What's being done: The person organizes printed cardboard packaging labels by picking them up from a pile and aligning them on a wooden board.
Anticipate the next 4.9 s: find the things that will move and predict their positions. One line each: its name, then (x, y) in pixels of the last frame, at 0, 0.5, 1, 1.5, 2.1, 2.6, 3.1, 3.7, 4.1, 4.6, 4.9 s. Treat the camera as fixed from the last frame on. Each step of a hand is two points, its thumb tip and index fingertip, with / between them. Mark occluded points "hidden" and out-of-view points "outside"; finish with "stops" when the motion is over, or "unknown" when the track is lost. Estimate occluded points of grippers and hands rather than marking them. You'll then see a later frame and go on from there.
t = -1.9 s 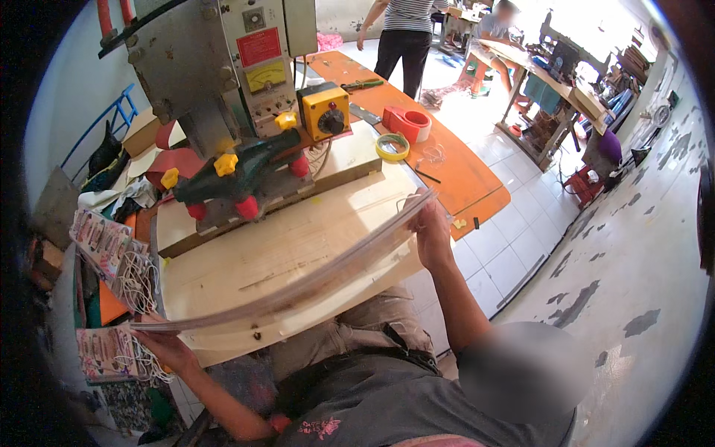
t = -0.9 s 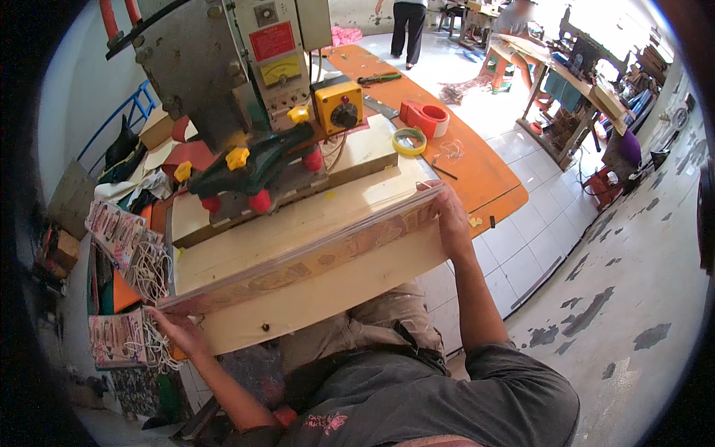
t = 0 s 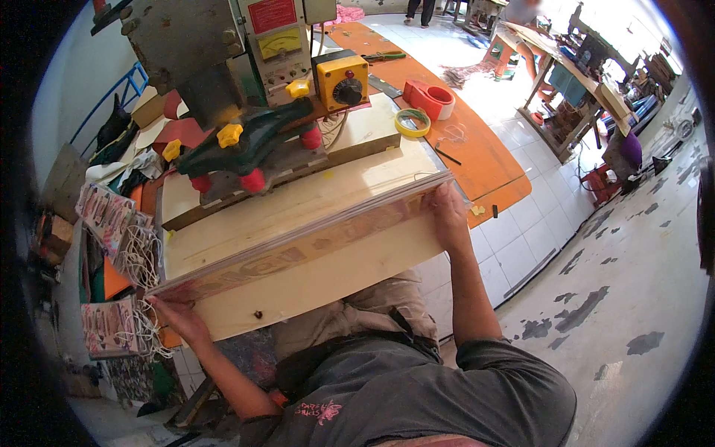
stack of long printed packaging labels: (307, 246) (293, 252) (289, 247) (262, 257) (249, 293) (200, 282) (119, 353) (102, 324) (103, 325) (100, 334) (92, 340)
left hand: (148, 302)/(164, 285) (153, 296)/(161, 280) (157, 290)/(165, 272) (154, 286)/(164, 268) (142, 297)/(154, 290) (174, 399)/(171, 332) (125, 357)/(114, 345) (101, 325)/(92, 325) (117, 327)/(112, 319) (107, 303)/(100, 297) (122, 239)/(101, 228)
right hand: (443, 182)/(422, 179) (441, 181)/(423, 178) (445, 173)/(430, 168) (466, 173)/(446, 169) (471, 192)/(462, 189) (413, 232)/(388, 226) (312, 310)/(301, 303) (334, 327)/(328, 326) stops

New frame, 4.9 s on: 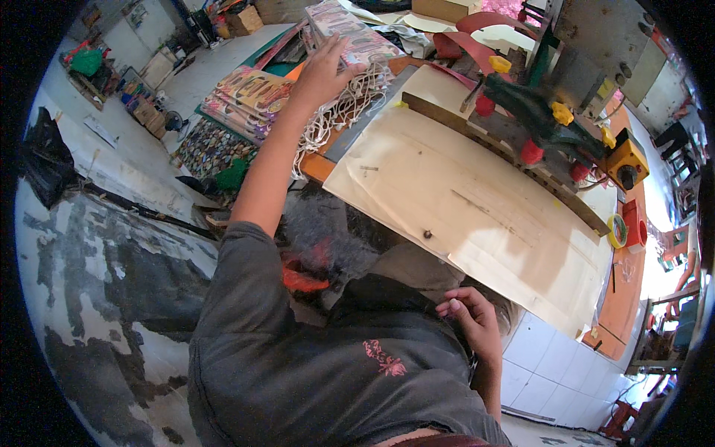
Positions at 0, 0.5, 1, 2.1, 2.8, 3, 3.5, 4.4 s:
left hand: (359, 64)/(344, 38) (357, 65)/(350, 54) (349, 68)/(345, 58) (369, 65)/(379, 54) (363, 66)/(392, 51) (365, 65)/(392, 52) (377, 61)/(391, 52) (391, 63)/(395, 48)

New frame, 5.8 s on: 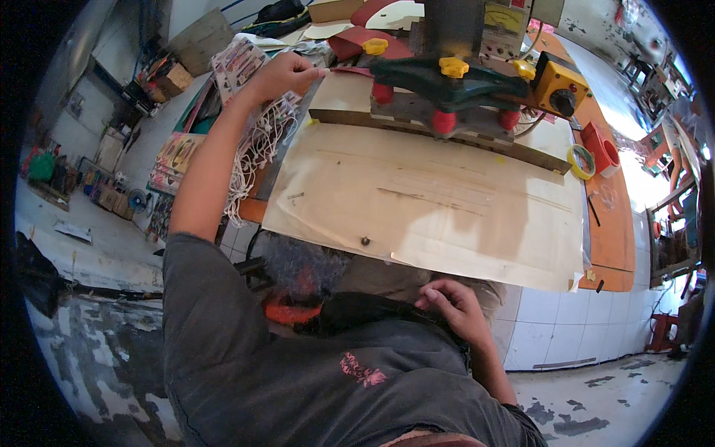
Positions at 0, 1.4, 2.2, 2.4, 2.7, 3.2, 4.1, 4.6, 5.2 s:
long printed Mahsuri packaging label: (238, 61) (290, 117) (230, 183) (208, 192) (203, 184) (351, 246) (452, 219) (432, 258) (401, 173)
left hand: (321, 74)/(298, 85) (269, 165)/(271, 163) (200, 195)/(212, 182) (186, 195)/(196, 185) (197, 206)/(210, 206) (345, 212)/(319, 212) (311, 167)/(285, 133) (276, 171)/(294, 166) (316, 151)/(312, 140)
right hand: (431, 293)/(422, 293) (342, 236)/(328, 223) (377, 293)/(363, 273) (389, 293)/(377, 276) (461, 295)/(446, 280) (579, 242)/(544, 219) (613, 268)/(598, 258) (610, 260)/(596, 248) (581, 222)/(579, 211)

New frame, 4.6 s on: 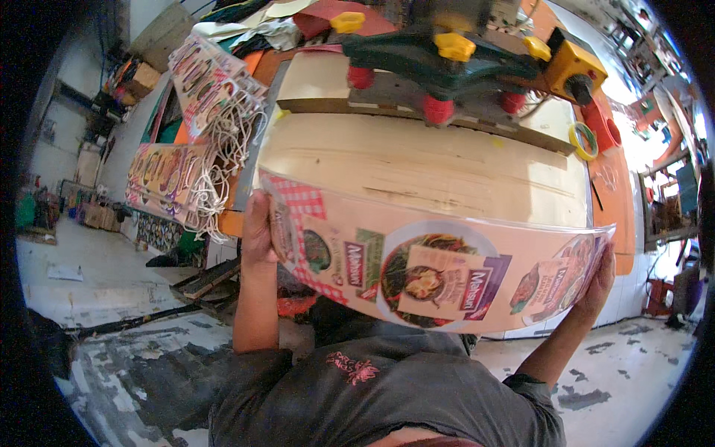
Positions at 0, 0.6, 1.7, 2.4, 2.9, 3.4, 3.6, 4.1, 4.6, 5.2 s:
long printed Mahsuri packaging label: (436, 279) (404, 178) (404, 153) stops
left hand: (250, 183)/(270, 172) (293, 149)/(287, 135) (290, 130)/(286, 120) (285, 133)/(283, 123) (283, 135)/(282, 123) (286, 134)/(285, 122) (285, 134)/(284, 123) (292, 136)/(288, 126) (295, 134)/(291, 126) (289, 133)/(283, 124)
right hand: (613, 249)/(599, 235) (585, 211)/(582, 196) (550, 183)/(550, 169) (549, 179)/(548, 166) (550, 181)/(549, 165) (551, 178)/(550, 168) (551, 177)/(550, 167) (555, 175)/(554, 166) (557, 177)/(556, 167) (551, 177)/(550, 167)

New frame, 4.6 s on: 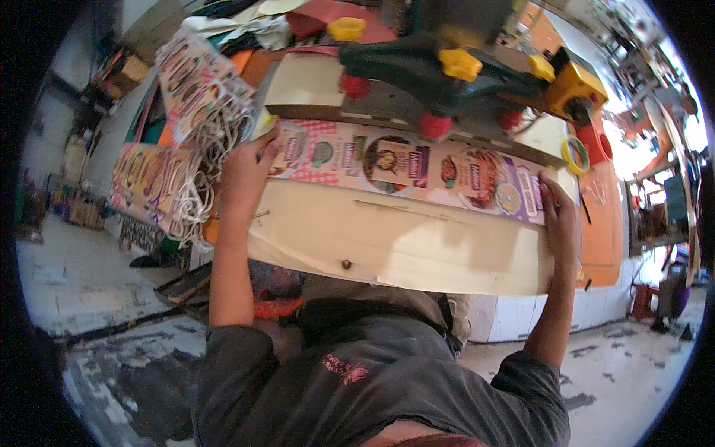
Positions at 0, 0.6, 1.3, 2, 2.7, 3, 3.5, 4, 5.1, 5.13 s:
left hand: (277, 143)/(274, 133) (272, 141)/(266, 131) (262, 155)/(263, 141) (274, 201)/(274, 182) (276, 201)/(276, 183) (279, 200)/(278, 181) (284, 199)/(280, 183) (280, 199)/(278, 183) (292, 165)/(288, 137) (292, 164)/(288, 137)
right hand: (544, 188)/(543, 177) (538, 188)/(537, 177) (535, 189)/(534, 177) (531, 225)/(538, 208) (528, 226)/(532, 213) (527, 228)/(532, 213) (533, 229)/(535, 212) (532, 229)/(534, 213) (533, 214)/(542, 199) (532, 214)/(542, 199)

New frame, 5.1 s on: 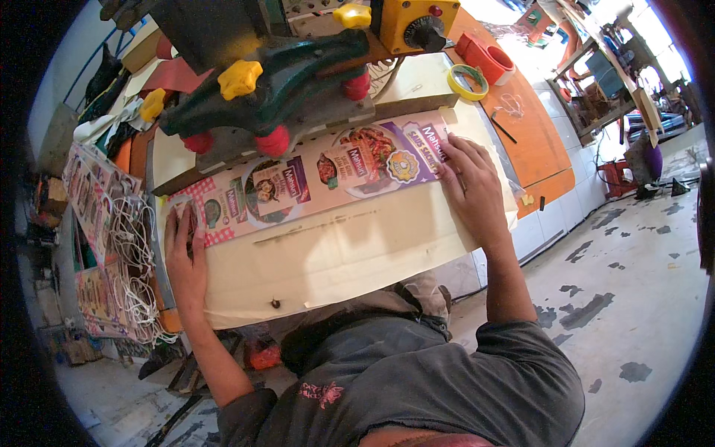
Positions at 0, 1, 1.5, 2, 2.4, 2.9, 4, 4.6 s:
long printed Mahsuri packaging label: (278, 187) (276, 188) (292, 210) (407, 231) (415, 243) (419, 257) (431, 206) (462, 211)
left hand: (199, 229)/(186, 206) (173, 232)/(165, 220) (169, 253)/(164, 245) (247, 268)/(252, 240) (261, 256)/(258, 224) (268, 267)/(260, 235) (255, 254)/(253, 236) (253, 268)/(257, 257)
right hand: (444, 166)/(449, 145) (463, 154)/(455, 142) (498, 157)/(487, 149) (540, 164)/(547, 157) (351, 207)/(335, 180) (249, 231)/(244, 212) (255, 229)/(254, 212) (245, 262)/(244, 243)

